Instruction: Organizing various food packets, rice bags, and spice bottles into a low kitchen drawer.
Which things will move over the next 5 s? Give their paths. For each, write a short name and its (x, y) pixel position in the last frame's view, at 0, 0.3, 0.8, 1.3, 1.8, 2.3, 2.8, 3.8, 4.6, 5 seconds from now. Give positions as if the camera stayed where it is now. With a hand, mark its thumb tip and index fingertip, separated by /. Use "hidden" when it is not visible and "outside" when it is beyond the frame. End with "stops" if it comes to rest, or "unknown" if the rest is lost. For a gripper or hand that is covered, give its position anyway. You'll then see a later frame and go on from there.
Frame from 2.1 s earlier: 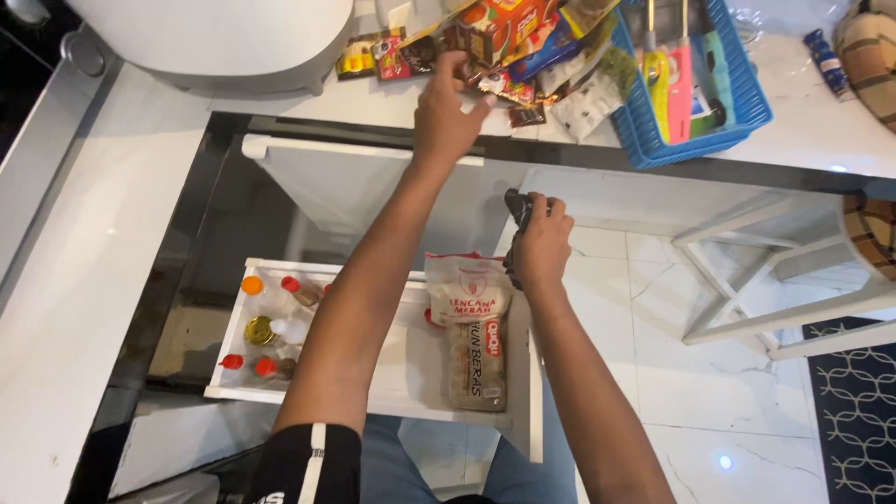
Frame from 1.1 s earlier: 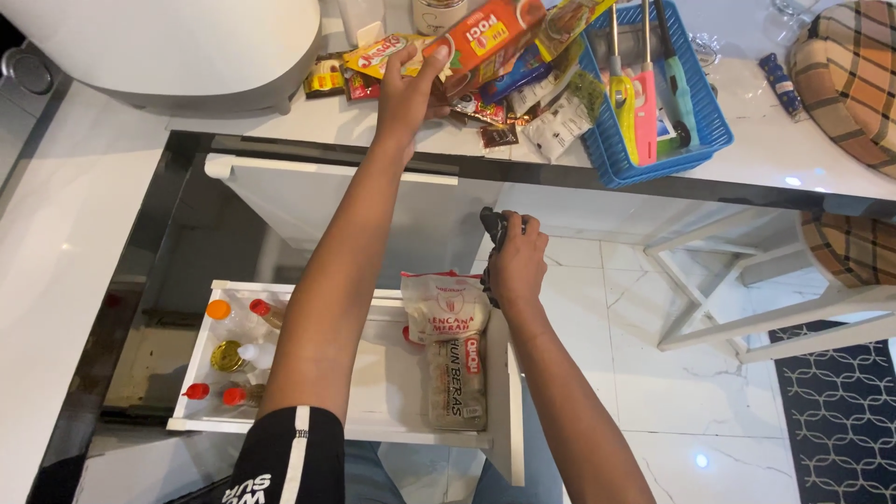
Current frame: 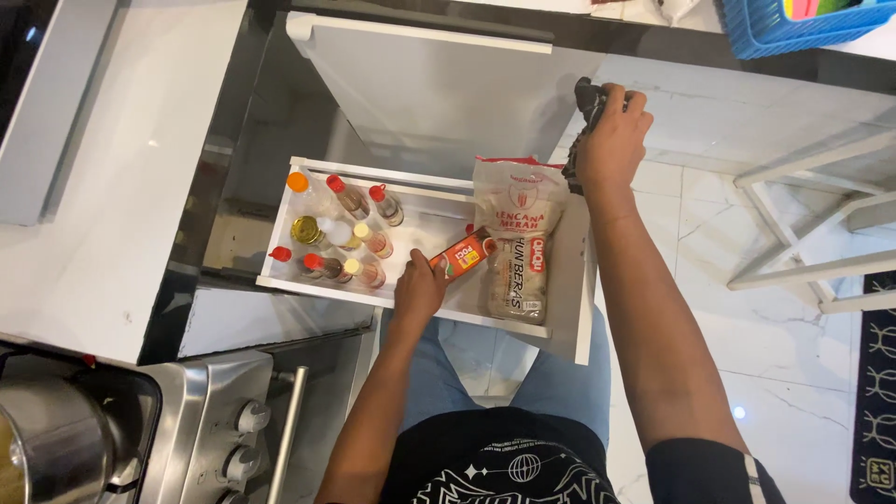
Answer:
orange Poci tea box: (462, 256) (461, 271) (478, 271) (475, 267) (475, 268) (474, 269) (475, 270) stops
left hand: (444, 263)/(423, 264) (443, 284)/(433, 273) (479, 294)/(470, 272) (481, 269)/(463, 236) (484, 270)/(459, 237) (481, 269)/(455, 243) (482, 272)/(465, 254) (469, 258)/(448, 247) outside outside
right hand: (595, 136)/(605, 91) (597, 134)/(601, 90) (598, 131)/(605, 86) (596, 130)/(603, 86) (595, 131)/(603, 88) (594, 134)/(602, 88) (593, 134)/(601, 91) (587, 139)/(598, 92) (576, 142)/(591, 95) (581, 135)/(611, 93)

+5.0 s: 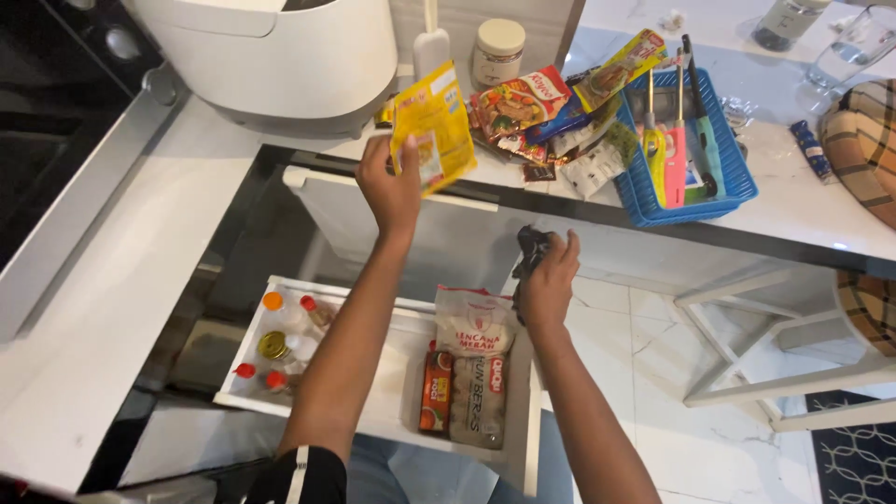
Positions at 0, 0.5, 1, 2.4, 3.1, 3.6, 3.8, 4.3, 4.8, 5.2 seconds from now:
dark striped cloth: (529, 263) (411, 501) outside outside outside outside outside outside outside (532, 473)
yellow Masako seasoning packet: (433, 130) (419, 415) (417, 503) (406, 492) (421, 462) (418, 426) (431, 428) (419, 462) (406, 460) (336, 398)
left hand: (412, 142)/(408, 139) (392, 457)/(409, 430) outside/(423, 479) outside/(407, 467) (399, 503)/(408, 455) (400, 477)/(409, 438) (399, 490)/(418, 459) (392, 493)/(416, 463) (376, 487)/(403, 459) (329, 421)/(333, 400)
right hand: (531, 262)/(550, 233) (412, 499)/(408, 457) (438, 498)/(449, 470) outside outside/(506, 465) outside/(439, 481) outside/(430, 489) outside/(433, 503) outside/(465, 493) (530, 448)/(541, 425)

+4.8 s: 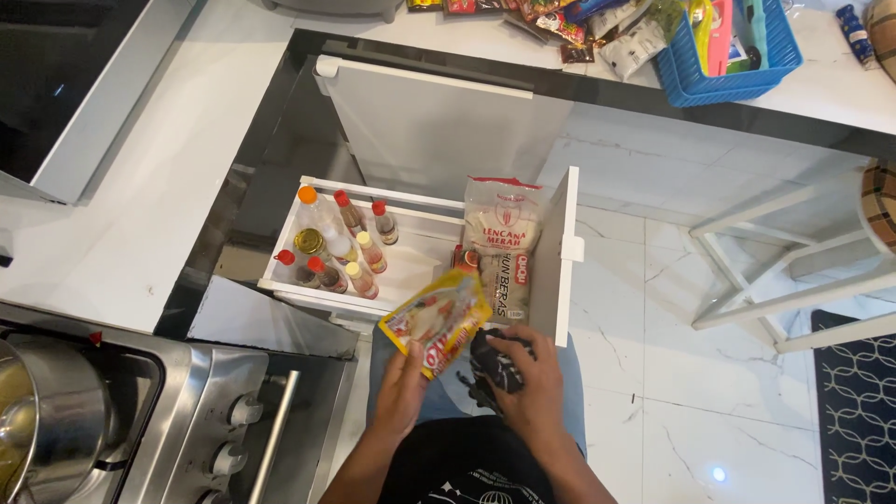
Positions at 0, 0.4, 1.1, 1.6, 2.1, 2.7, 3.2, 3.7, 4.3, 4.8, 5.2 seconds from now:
dark striped cloth: (494, 365) (562, 317) (540, 309) stops
yellow Masako seasoning packet: (438, 321) (370, 268) (422, 239) (427, 238) (473, 263) (478, 269) (475, 271) (482, 270) (463, 275) (484, 277) (480, 284)
left hand: (411, 341)/(434, 323) (364, 288)/(366, 273) (406, 251)/(402, 239) (420, 262)/(413, 251) (470, 276)/(461, 242) (478, 301)/(471, 270) (478, 303)/(469, 264) (490, 292)/(472, 270) (456, 260)/(443, 255) (480, 289)/(480, 269) (479, 289)/(461, 261)
right hand: (489, 372)/(498, 338) (560, 298)/(573, 273) (551, 295)/(549, 266) (551, 292)/(551, 265) (554, 295)/(553, 265) (551, 289)/(553, 264) stops

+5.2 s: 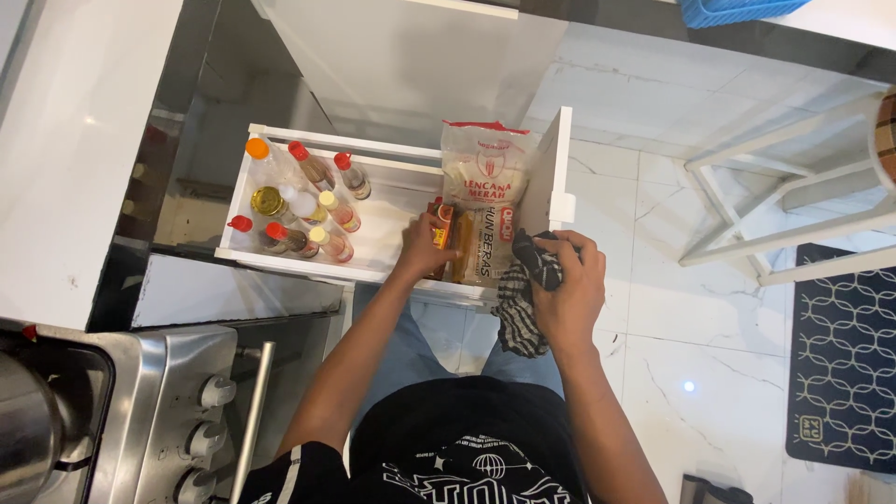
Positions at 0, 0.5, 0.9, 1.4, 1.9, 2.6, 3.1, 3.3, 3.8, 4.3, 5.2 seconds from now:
orange Poci tea box: (440, 234) (445, 243) (443, 242) (437, 253) stops
dark striped cloth: (526, 288) (527, 290) (527, 292) (527, 292) (532, 284) (512, 292) (537, 258) (533, 279) (523, 303) stops
bright yellow pouch: hidden hidden hidden hidden hidden hidden hidden (460, 30) (376, 237) (407, 202) (415, 187)
left hand: (459, 256)/(440, 225) (447, 254)/(432, 219) (440, 248)/(422, 219) (430, 244)/(413, 215) (488, 73)/(482, 67) outside unknown
right hand: (532, 269)/(540, 243) (533, 270)/(541, 245) (534, 271)/(541, 247) (534, 273)/(541, 244) (542, 277)/(547, 238) (515, 293)/(512, 274) (542, 260)/(547, 225) (540, 264)/(545, 235) (533, 283)/(541, 260) stops

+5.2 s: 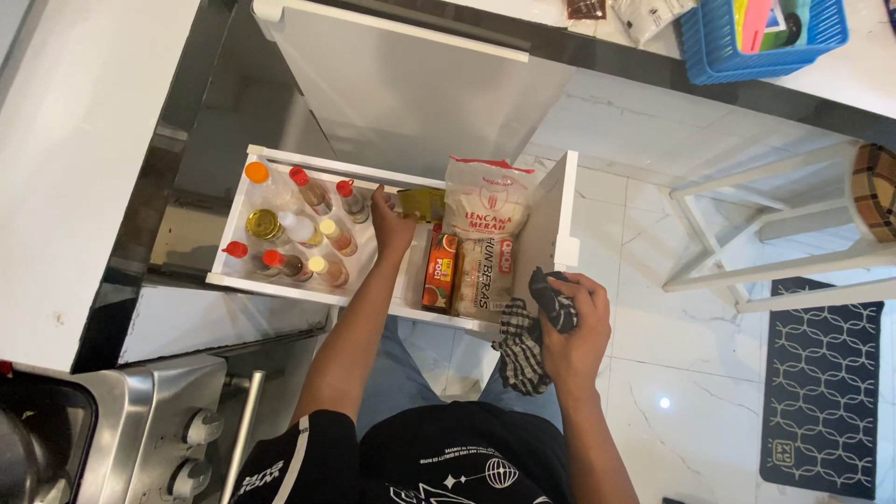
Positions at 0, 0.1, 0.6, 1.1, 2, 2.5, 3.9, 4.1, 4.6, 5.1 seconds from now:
dark striped cloth: (533, 329) (533, 328) (537, 324) (540, 310) (534, 323) (536, 332) stops
red Royco seasoning packet: hidden hidden hidden outside outside (380, 227) (379, 207) (386, 202) (405, 207) (409, 207)
left hand: (417, 213)/(385, 184) (416, 213)/(381, 187) (422, 169)/(405, 164) outside outside (357, 257)/(373, 251) (403, 225)/(390, 221) (418, 215)/(405, 211) (432, 225)/(418, 218) (386, 195)/(379, 203)

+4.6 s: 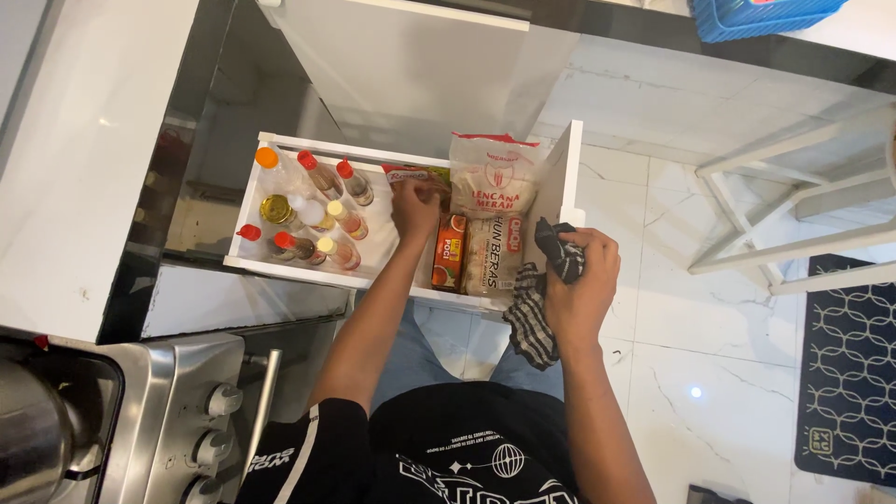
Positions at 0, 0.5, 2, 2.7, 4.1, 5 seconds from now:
left hand: (442, 197)/(427, 191) (395, 168)/(389, 176) (400, 179)/(395, 183) (406, 198)/(405, 190) outside outside
right hand: (554, 259)/(565, 239) (550, 259)/(563, 241) (546, 259)/(560, 243) (544, 262)/(554, 232) (535, 264)/(553, 237) (542, 256)/(558, 233)

